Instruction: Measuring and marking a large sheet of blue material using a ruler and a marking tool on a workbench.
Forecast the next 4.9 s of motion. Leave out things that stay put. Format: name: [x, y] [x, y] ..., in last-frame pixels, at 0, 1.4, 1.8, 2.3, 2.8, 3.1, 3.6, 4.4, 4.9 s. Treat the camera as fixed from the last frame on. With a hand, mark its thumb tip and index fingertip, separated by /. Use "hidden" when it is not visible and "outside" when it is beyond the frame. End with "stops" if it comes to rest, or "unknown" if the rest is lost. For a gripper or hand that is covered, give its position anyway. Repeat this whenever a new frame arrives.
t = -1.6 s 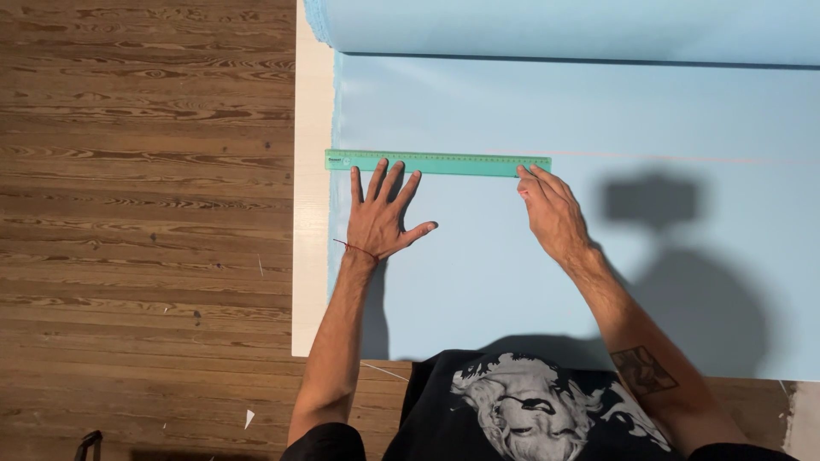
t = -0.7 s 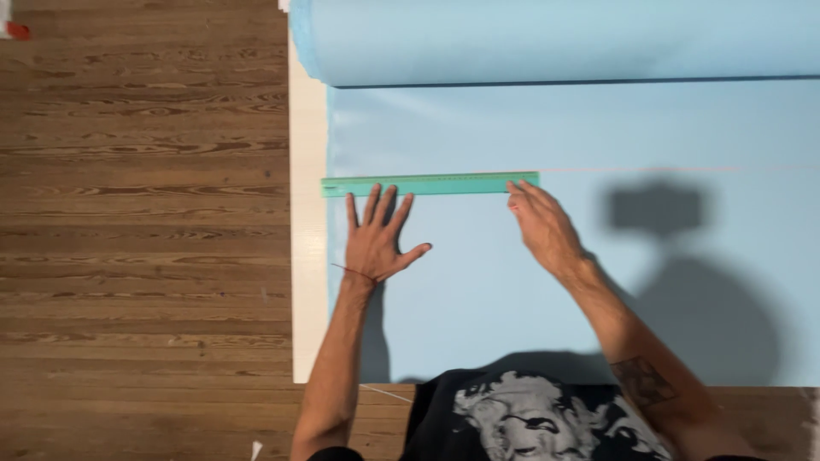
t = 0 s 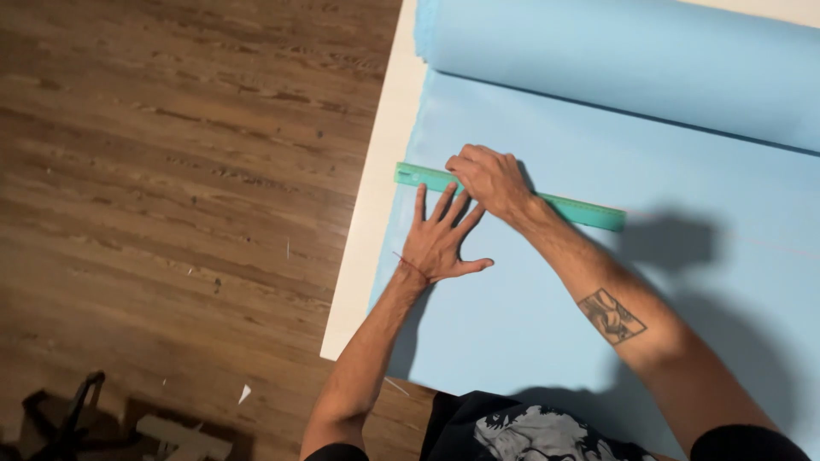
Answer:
green plastic ruler: [510, 197] [511, 197] [511, 199] [508, 203] [510, 233] [505, 233] [494, 263] outside outside
small orange marking chalk: hidden hidden hidden hidden [587, 343] [623, 374] [659, 420] outside outside
left hand: [493, 264]/[486, 205] [493, 265]/[489, 203] [493, 267]/[488, 205] [479, 263]/[481, 206] [485, 265]/[478, 248] [440, 252]/[445, 227] [431, 280]/[430, 270] outside outside
right hand: [451, 171]/[449, 170] [581, 201]/[580, 203] [511, 188]/[511, 188] [391, 208]/[393, 210] [581, 345]/[580, 340] [620, 375]/[623, 369] [653, 423]/[656, 416] outside outside

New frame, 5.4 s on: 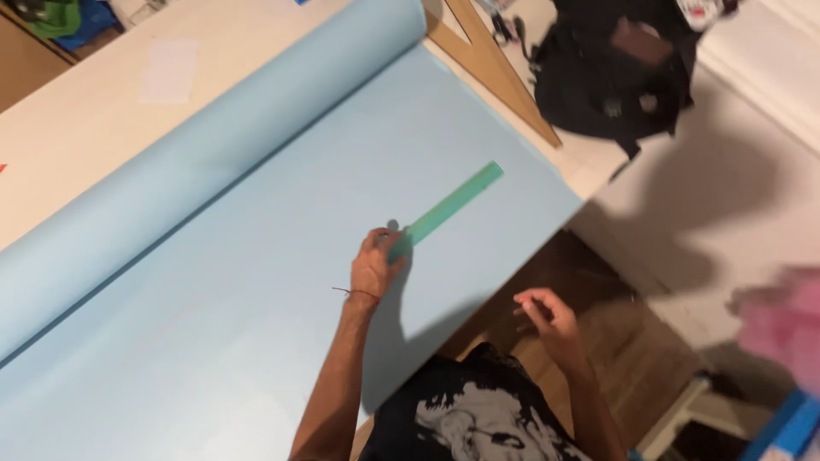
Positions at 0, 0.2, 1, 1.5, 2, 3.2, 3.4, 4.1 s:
green plastic ruler: [442, 211] [459, 183] [451, 164] [452, 159] [455, 157] [456, 155] [454, 159] [449, 163]
small orange marking chalk: [523, 298] [517, 251] [502, 152] [504, 147] [504, 145] [409, 187] [383, 203] [384, 207]
left hand: [401, 261]/[400, 236] [419, 234]/[417, 209] [459, 214]/[432, 196] [444, 224]/[416, 204] [449, 227]/[413, 205] [450, 225]/[414, 205] [451, 228]/[416, 209] [451, 233]/[413, 207]
right hand: [527, 302]/[520, 299] [519, 255]/[514, 252] [500, 151]/[497, 152] [501, 145]/[498, 147] [503, 143]/[500, 144] [407, 187]/[408, 183] [384, 205]/[382, 199] [385, 209]/[385, 205]

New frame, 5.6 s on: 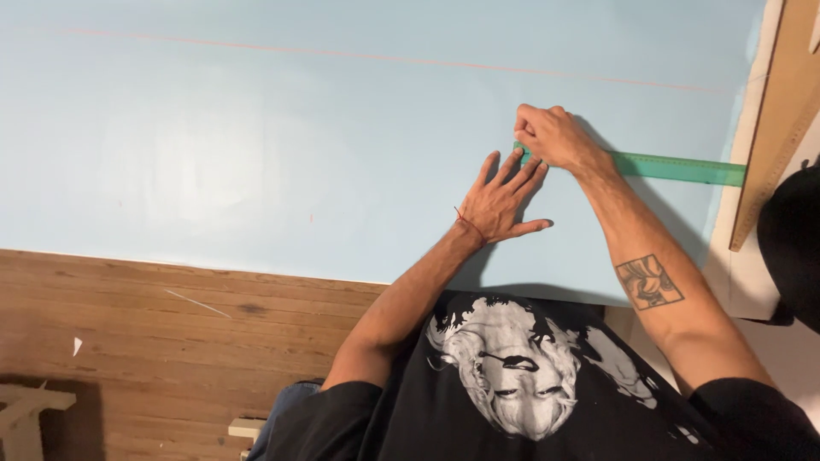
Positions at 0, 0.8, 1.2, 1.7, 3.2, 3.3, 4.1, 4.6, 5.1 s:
small orange marking chalk: [518, 134] [539, 99] [538, 117] [530, 145] [553, 129] [549, 130] [518, 134] stops
right hand: [518, 133]/[525, 135] [541, 97]/[537, 99] [538, 116]/[538, 111] [527, 150]/[523, 143] [551, 131]/[547, 119] [548, 131]/[549, 114] [520, 134]/[517, 128] stops

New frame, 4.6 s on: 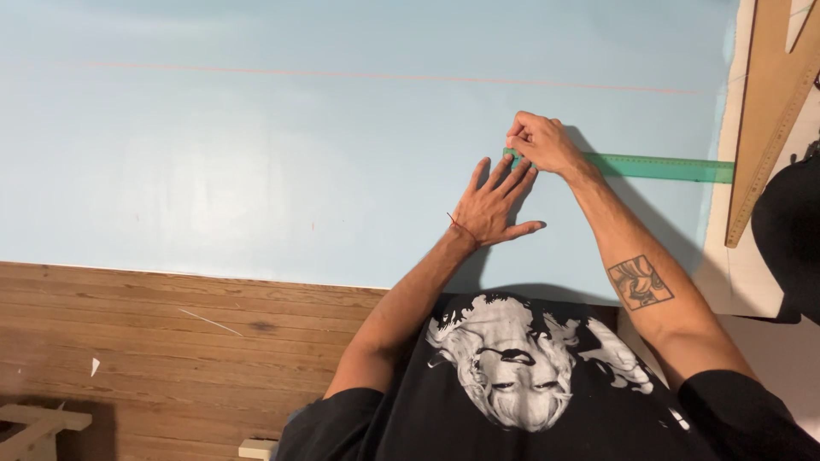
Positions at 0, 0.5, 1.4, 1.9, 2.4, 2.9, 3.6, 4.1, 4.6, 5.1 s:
small orange marking chalk: [510, 141] [509, 140] [511, 135] [510, 134] [511, 134] [511, 138] [595, 153] [590, 170] stops
left hand: [542, 226]/[536, 169] [543, 226]/[537, 169] [543, 225]/[537, 167] [542, 225]/[537, 167] [542, 225]/[536, 168] [543, 224]/[538, 167] [541, 223]/[536, 172] [507, 184]/[501, 139] [510, 180]/[510, 137] [517, 173]/[501, 101]
right hand: [512, 140]/[509, 137] [511, 140]/[512, 137] [510, 136]/[511, 132] [508, 134]/[511, 130] [507, 132]/[510, 129] [507, 137]/[511, 134] [597, 150]/[595, 148] [589, 174]/[589, 172] stops

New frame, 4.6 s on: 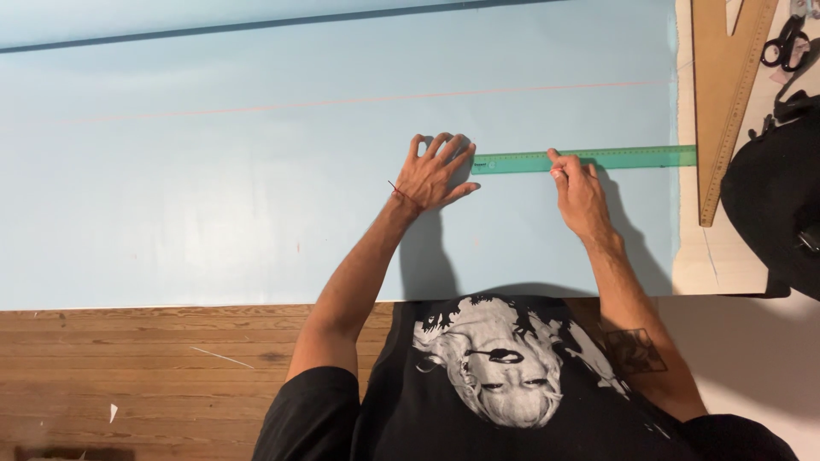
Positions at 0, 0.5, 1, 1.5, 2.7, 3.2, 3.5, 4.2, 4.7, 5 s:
green plastic ruler: [584, 159] [583, 159] [583, 161] [576, 171] [416, 224] [449, 195] [451, 196] [459, 190] stops
small orange marking chalk: [555, 170] [554, 171] [556, 172] [598, 165] [726, 243] [672, 287] [677, 277] [649, 247] [639, 243] [639, 248]
left hand: [479, 187]/[475, 146] [485, 179]/[460, 114] [441, 189]/[434, 176] [506, 215]/[513, 189] [408, 170]/[415, 163] [440, 160]/[458, 153] [451, 237]/[452, 165] [461, 233]/[459, 159] stops
right hand: [554, 174]/[555, 173] [555, 173]/[554, 171] [555, 172]/[554, 169] [600, 164]/[598, 161] [731, 237]/[731, 241] [675, 283]/[677, 284] [680, 271]/[680, 272] [652, 244]/[653, 245] [640, 240]/[643, 241] [642, 244]/[643, 245]

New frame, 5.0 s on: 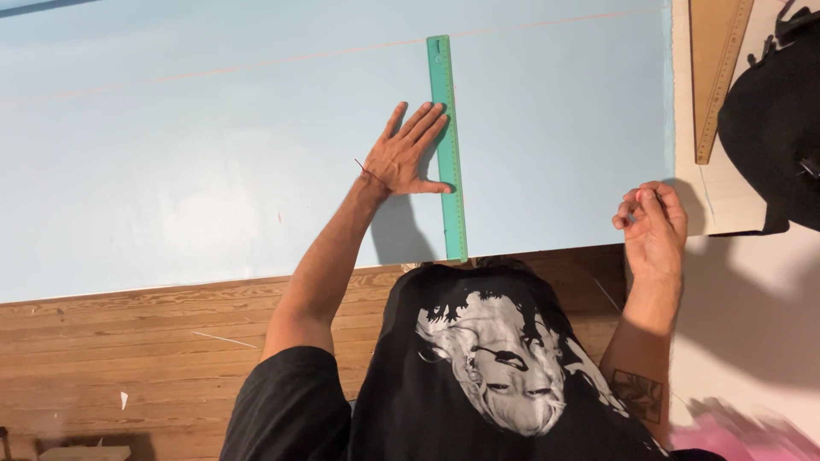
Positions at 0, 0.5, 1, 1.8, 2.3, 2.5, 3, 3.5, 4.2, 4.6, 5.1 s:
green plastic ruler: [447, 149] [447, 149] [448, 152] [448, 154] [446, 156] [446, 157] [447, 157] [451, 155] [387, 167] [374, 177] [375, 176]
small orange marking chalk: [639, 195] [625, 200] [604, 196] [518, 103] [465, 41] [455, 40] [454, 45] [479, 254] [492, 265] [474, 266] [497, 224]
left hand: [452, 194]/[445, 114] [453, 196]/[446, 115] [454, 199]/[448, 117] [454, 200]/[448, 118] [451, 201]/[444, 120] [452, 200]/[445, 120] [451, 201]/[446, 121] [457, 200]/[451, 119] [395, 213]/[386, 134] [392, 236]/[387, 196] [380, 289]/[402, 244]
right hand: [642, 190]/[644, 191] [627, 196]/[633, 193] [611, 192]/[614, 188] [521, 100]/[526, 96] [465, 38]/[468, 36] [456, 40]/[454, 45] [458, 42]/[453, 47] [475, 259]/[482, 262] [490, 271]/[489, 265] [475, 268]/[475, 266] [493, 229]/[495, 219]

